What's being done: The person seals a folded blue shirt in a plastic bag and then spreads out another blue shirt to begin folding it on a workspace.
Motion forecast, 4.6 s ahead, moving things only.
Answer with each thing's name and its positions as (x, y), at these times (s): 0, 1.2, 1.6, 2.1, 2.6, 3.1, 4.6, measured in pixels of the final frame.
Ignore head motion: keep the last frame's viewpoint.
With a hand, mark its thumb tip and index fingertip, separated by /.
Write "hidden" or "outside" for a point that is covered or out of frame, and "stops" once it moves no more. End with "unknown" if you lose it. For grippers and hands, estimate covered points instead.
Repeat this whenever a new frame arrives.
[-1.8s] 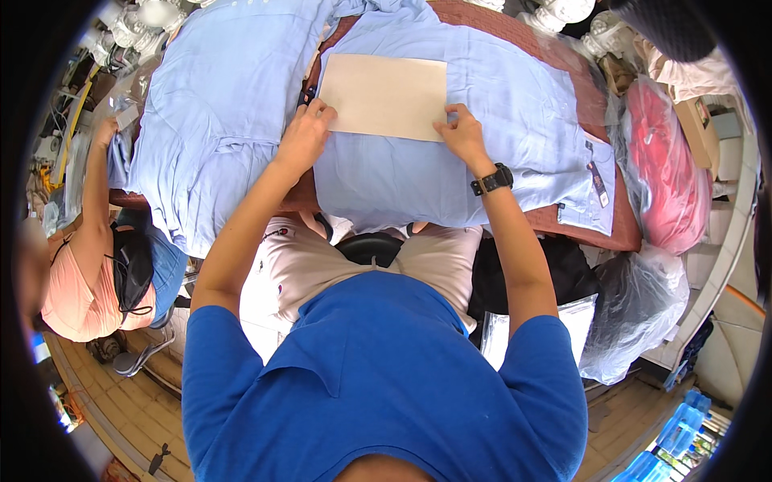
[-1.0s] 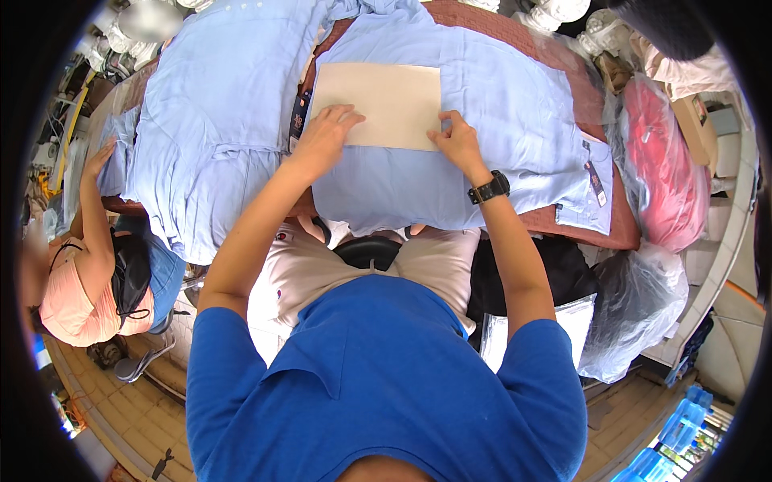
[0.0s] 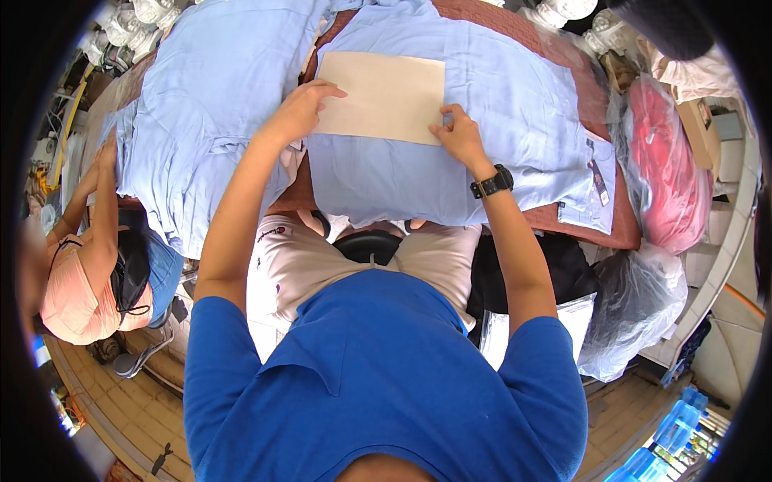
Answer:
beige cardboard sheet: (380, 96) (381, 94) (348, 58) stops
light blue long-sleeved shirt: (464, 125) (464, 125) (457, 127) (457, 129) (452, 96) (463, 100) (460, 102)
left hand: (313, 109)/(343, 94) (367, 127)/(380, 108) (368, 128)/(379, 107) (372, 124)/(380, 108) (353, 69)/(356, 80) (364, 85)/(352, 79) (352, 79)/(337, 70)
right hand: (433, 129)/(444, 113) (379, 246)/(384, 240) (383, 219)/(397, 206) (388, 241)/(395, 225) (447, 37)/(418, 57) (536, 198)/(543, 181) (593, 150)/(600, 144)

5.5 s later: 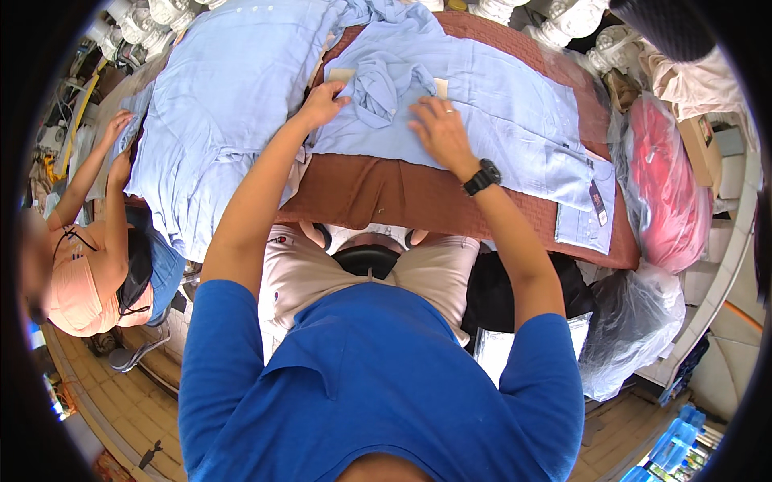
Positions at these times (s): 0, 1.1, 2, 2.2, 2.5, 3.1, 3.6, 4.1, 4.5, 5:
left hand: (351, 96)/(343, 94) (343, 108)/(348, 96) (363, 108)/(352, 93) (359, 111)/(351, 100) (357, 110)/(352, 102) (357, 111)/(353, 105) (357, 112)/(353, 107) (401, 101)/(402, 82) (406, 113)/(406, 91) (407, 114)/(406, 92)
right hand: (420, 123)/(421, 108) (396, 107)/(405, 89) (532, 101)/(517, 78) (523, 145)/(517, 118) (502, 141)/(507, 119) (526, 153)/(524, 146) (510, 135)/(517, 124) (434, 116)/(437, 93) (435, 42)/(449, 28) (418, 23)/(429, 22)

